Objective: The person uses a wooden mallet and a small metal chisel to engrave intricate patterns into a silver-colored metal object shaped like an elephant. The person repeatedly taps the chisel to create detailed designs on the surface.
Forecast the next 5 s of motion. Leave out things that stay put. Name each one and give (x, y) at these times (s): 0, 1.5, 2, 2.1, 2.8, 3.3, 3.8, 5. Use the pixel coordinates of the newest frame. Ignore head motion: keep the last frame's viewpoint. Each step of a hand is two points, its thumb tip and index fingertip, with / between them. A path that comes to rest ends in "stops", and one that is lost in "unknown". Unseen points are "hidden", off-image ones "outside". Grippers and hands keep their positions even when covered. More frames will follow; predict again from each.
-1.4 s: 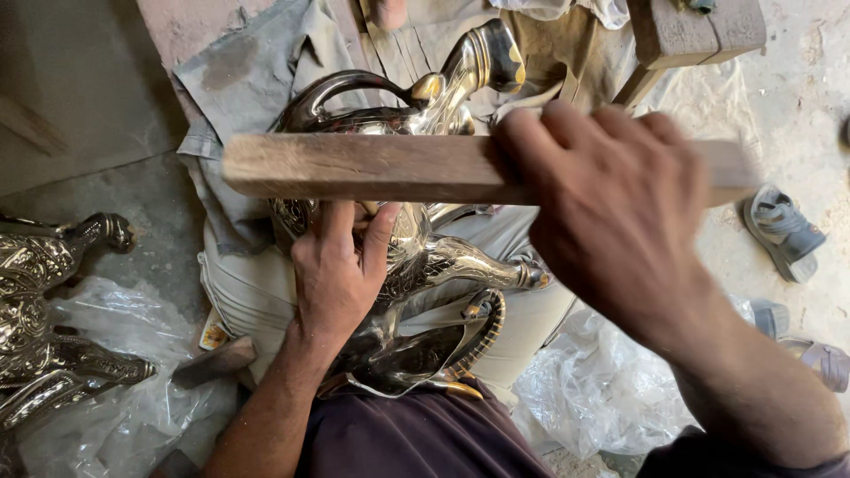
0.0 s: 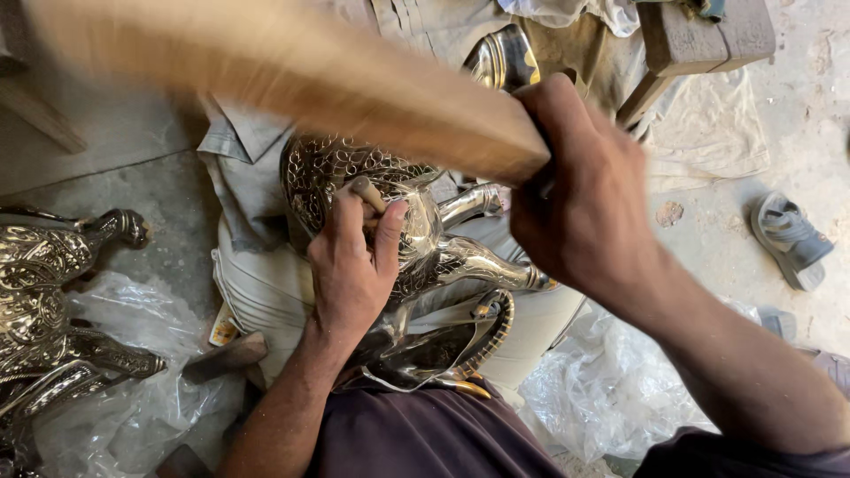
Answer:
wooden mallet stick: (385, 109) (384, 155) (419, 157) (370, 93) (367, 128) (514, 182) (695, 178) (591, 95)
small metal chisel: (371, 197) (379, 207) (379, 209) (373, 201) (378, 205) (385, 192) (393, 178) (492, 170)
left hand: (402, 208)/(378, 199) (405, 208)/(380, 197) (406, 212)/(381, 195) (406, 212)/(381, 197) (409, 214)/(388, 201) (412, 220)/(391, 206) (422, 203)/(402, 183) (491, 200)/(480, 171)
right hand: (540, 143)/(520, 124) (521, 151)/(514, 131) (514, 150)/(522, 135) (520, 158)/(526, 135) (522, 171)/(530, 145) (565, 174)/(558, 157) (595, 267)/(624, 265) (571, 216)/(584, 183)

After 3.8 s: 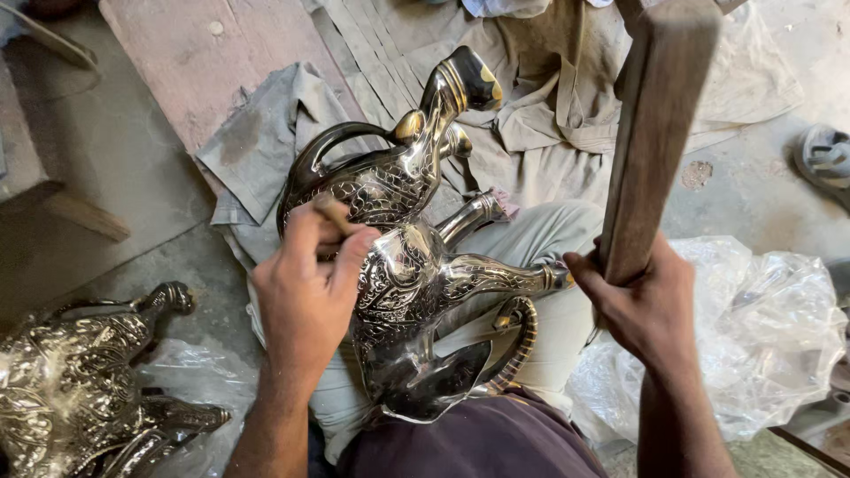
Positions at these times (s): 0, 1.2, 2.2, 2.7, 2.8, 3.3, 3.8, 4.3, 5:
wooden mallet stick: (651, 146) (529, 87) (530, 86) (492, 141) (500, 118) (499, 136) (483, 155) (575, 84) (474, 119)
small metal chisel: (337, 216) (441, 184) (433, 186) (430, 184) (428, 187) (431, 188) (424, 194) (375, 180) (418, 181)
left hand: (371, 233)/(348, 218) (447, 212)/(430, 187) (439, 217)/(419, 193) (434, 218)/(417, 192) (434, 221)/(416, 192) (434, 224)/(420, 192) (428, 221)/(413, 196) (399, 206)/(374, 184) (434, 212)/(408, 187)
right hand: (569, 257)/(602, 247) (540, 208)/(545, 174) (544, 207)/(545, 171) (532, 212)/(536, 184) (537, 209)/(535, 183) (535, 216)/(536, 188) (548, 212)/(545, 178) (533, 208)/(565, 173) (531, 182)/(538, 142)

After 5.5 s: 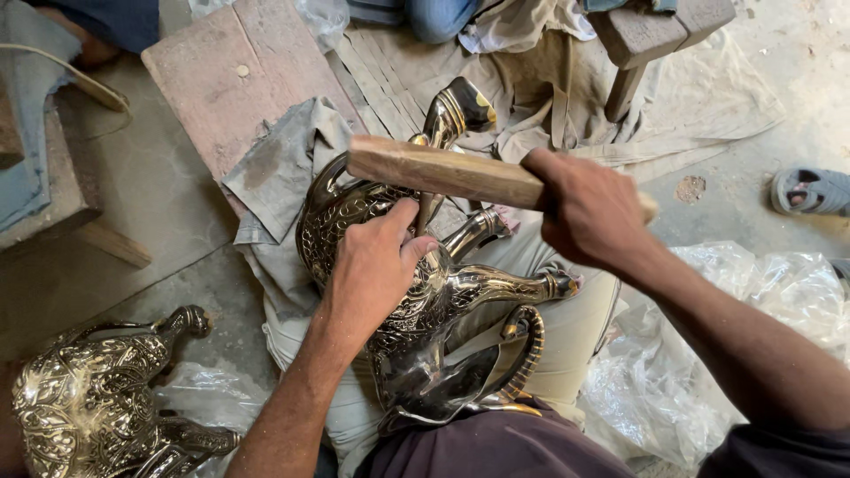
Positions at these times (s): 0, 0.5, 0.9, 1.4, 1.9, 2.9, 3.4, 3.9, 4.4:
wooden mallet stick: (489, 179) (485, 93) (475, 125) (475, 163) (473, 169) (470, 163) (464, 155) (462, 168) (464, 168)
small metal chisel: (424, 214) (413, 205) (416, 208) (409, 207) (410, 218) (398, 215) (401, 212) (394, 218) (398, 223)
left hand: (435, 235)/(411, 218) (430, 231)/(406, 219) (432, 233)/(408, 216) (425, 228)/(402, 211) (426, 238)/(403, 217) (416, 230)/(394, 218) (418, 234)/(395, 215) (413, 233)/(390, 220) (416, 234)/(392, 221)
right hand: (556, 202)/(535, 180) (532, 188)/(521, 158) (542, 200)/(521, 162) (528, 192)/(514, 146) (533, 181)/(520, 166) (530, 155)/(510, 153) (524, 153)/(521, 145) (520, 166)/(505, 144) (522, 155)/(512, 147)

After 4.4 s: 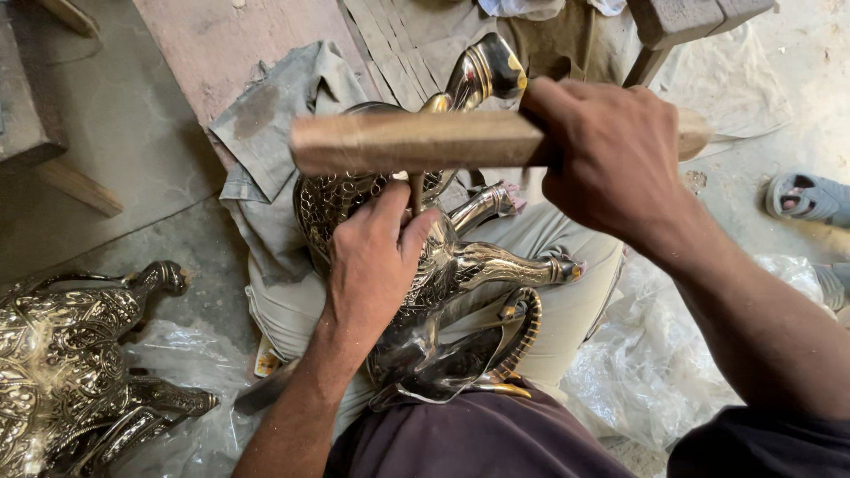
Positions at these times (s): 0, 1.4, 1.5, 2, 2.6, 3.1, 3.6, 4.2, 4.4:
wooden mallet stick: (491, 139) (493, 176) (562, 121) (666, 111) (398, 103) (446, 151) (387, 100) (478, 137) (424, 129)
small metal chisel: (416, 194) (363, 220) (337, 233) (398, 205) stops
left hand: (434, 208)/(409, 192) (397, 220)/(377, 216) (375, 238)/(351, 217) (432, 206)/(397, 192) (430, 204)/(405, 193) (421, 202)/(397, 194) (423, 206)/(394, 191) (429, 203)/(402, 188) (428, 208)/(405, 202)
right hand: (557, 131)/(549, 121) (592, 183)/(599, 162) (595, 208)/(625, 173) (610, 228)/(648, 175) (547, 141)/(548, 127) (538, 137)/(530, 108) (507, 149)/(519, 99) (539, 118)/(539, 112) (541, 132)/(539, 105)

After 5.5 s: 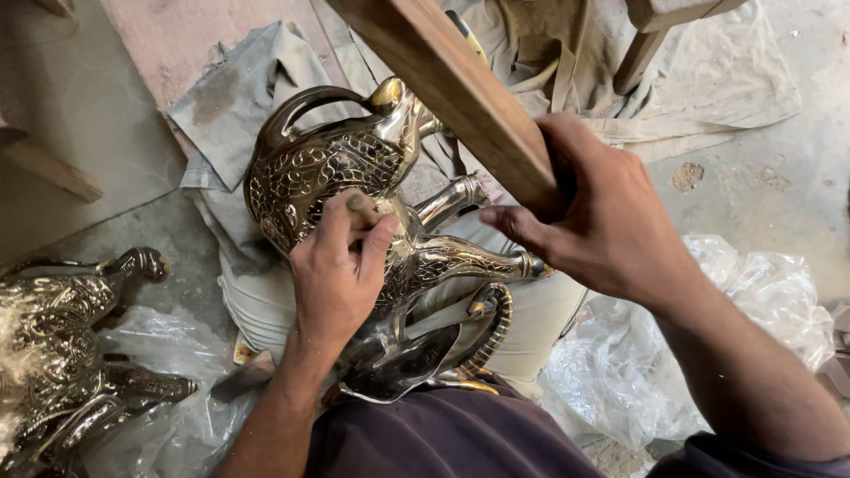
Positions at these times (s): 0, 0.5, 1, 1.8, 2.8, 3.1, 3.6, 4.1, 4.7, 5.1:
wooden mallet stick: (458, 90) (455, 169) (459, 131) (471, 184) (483, 220) (492, 170) (478, 228) (575, 168) (537, 192) (512, 178)
small metal chisel: (365, 212) (385, 209) (408, 222) (407, 214) (410, 222) (411, 224) (418, 219) (425, 213) (358, 203) (361, 254)
left hand: (391, 218)/(366, 199) (404, 211)/(387, 182) (422, 231)/(412, 206) (422, 233)/(416, 210) (426, 240)/(419, 216) (425, 241)/(418, 214) (423, 244)/(419, 219) (433, 231)/(430, 194) (392, 219)/(379, 197) (392, 257)/(373, 238)
right hand: (494, 216)/(525, 159) (544, 195)/(543, 164) (528, 229)/(545, 184) (539, 238)/(552, 198) (547, 259)/(554, 220) (545, 265)/(552, 225) (545, 282)/(550, 248) (535, 262)/(567, 236) (529, 291)/(554, 274) (515, 267)/(544, 236)

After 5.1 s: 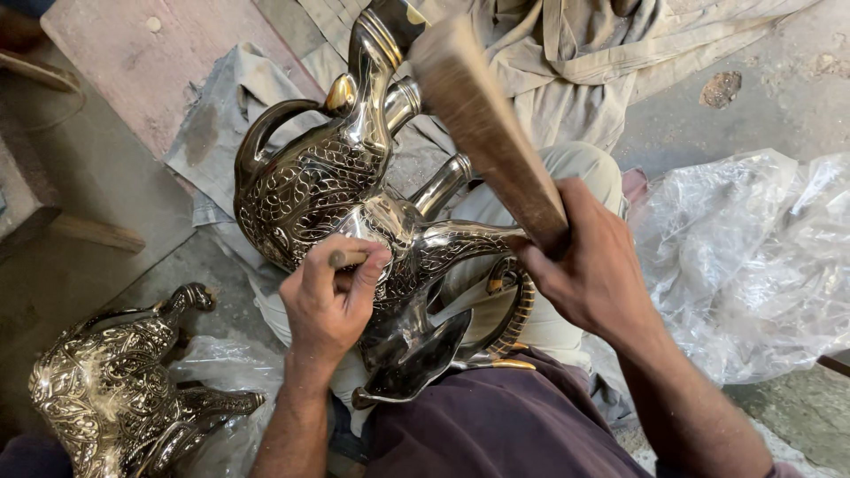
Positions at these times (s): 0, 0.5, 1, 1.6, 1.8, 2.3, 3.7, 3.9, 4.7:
wooden mallet stick: (494, 143) (481, 187) (480, 129) (452, 193) (475, 147) (501, 187) (477, 115) (457, 105) (479, 147)
small metal chisel: (349, 259) (343, 253) (361, 238) (360, 243) (360, 245) hidden (359, 203) stops
left hand: (383, 255)/(358, 241) (373, 244)/(347, 233) (387, 238)/(361, 219) (378, 246)/(358, 233) (384, 246)/(363, 238) (388, 246)/(365, 230) (382, 213)/(361, 185) (383, 214)/(364, 192) (380, 215)/(360, 200)
right hand: (516, 240)/(543, 199) (552, 202)/(546, 153) (547, 178)/(554, 128) (540, 172)/(536, 156) (548, 185)/(524, 150) (547, 184)/(539, 153) (541, 133)/(536, 100) (529, 144)/(512, 100) (534, 164)/(531, 133)

